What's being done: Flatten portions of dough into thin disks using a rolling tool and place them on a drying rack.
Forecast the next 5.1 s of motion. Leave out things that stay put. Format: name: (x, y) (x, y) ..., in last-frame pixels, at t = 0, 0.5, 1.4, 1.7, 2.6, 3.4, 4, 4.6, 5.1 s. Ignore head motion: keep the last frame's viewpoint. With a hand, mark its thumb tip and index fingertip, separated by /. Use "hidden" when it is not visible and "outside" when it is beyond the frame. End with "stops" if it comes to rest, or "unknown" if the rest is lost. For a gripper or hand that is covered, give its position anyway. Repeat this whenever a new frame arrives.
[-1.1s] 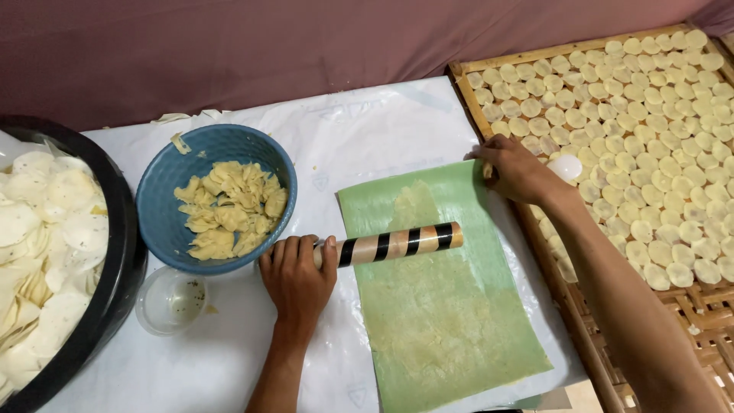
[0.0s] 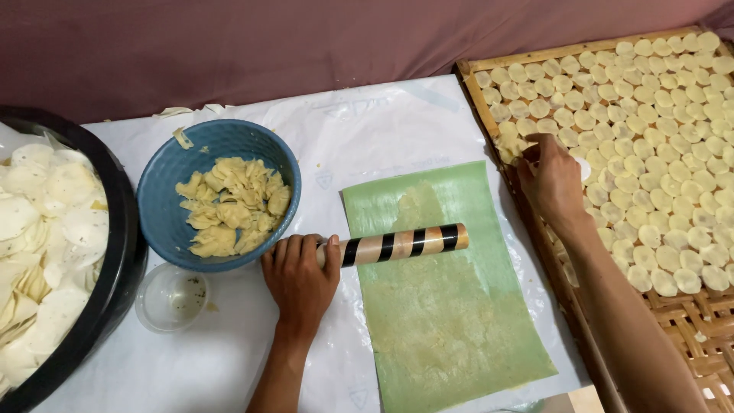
black-striped rolling pin: (373, 248) (373, 249) (364, 250) (365, 244) (372, 246) (383, 284) (387, 284) (384, 265) (383, 264)
large lump of yellow dough: (512, 141) (514, 145) (528, 154) (534, 158) stops
small piece of dough: hidden hidden hidden (381, 285) (376, 276) (376, 272) (376, 269) (376, 269) hidden
left hand: (336, 239)/(319, 245) (337, 239)/(320, 244) (355, 266)/(333, 231) (355, 260)/(332, 231) (358, 266)/(335, 241) (368, 319)/(352, 284) (371, 312)/(354, 276) (368, 256)/(338, 230) (364, 249)/(338, 220)
right hand: (520, 168)/(529, 144) (513, 163)/(523, 159) (502, 176)/(507, 154) (380, 284)/(383, 278) (405, 306)/(376, 279) (406, 293)/(402, 255) (413, 297)/(405, 255) (392, 256)/(390, 216) (388, 248)/(388, 207)

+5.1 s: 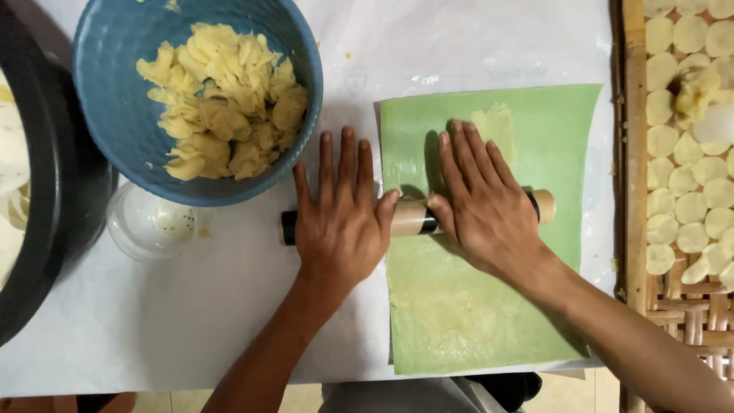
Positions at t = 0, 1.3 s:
right hand: (429, 199)/(441, 136) (409, 185)/(420, 122)

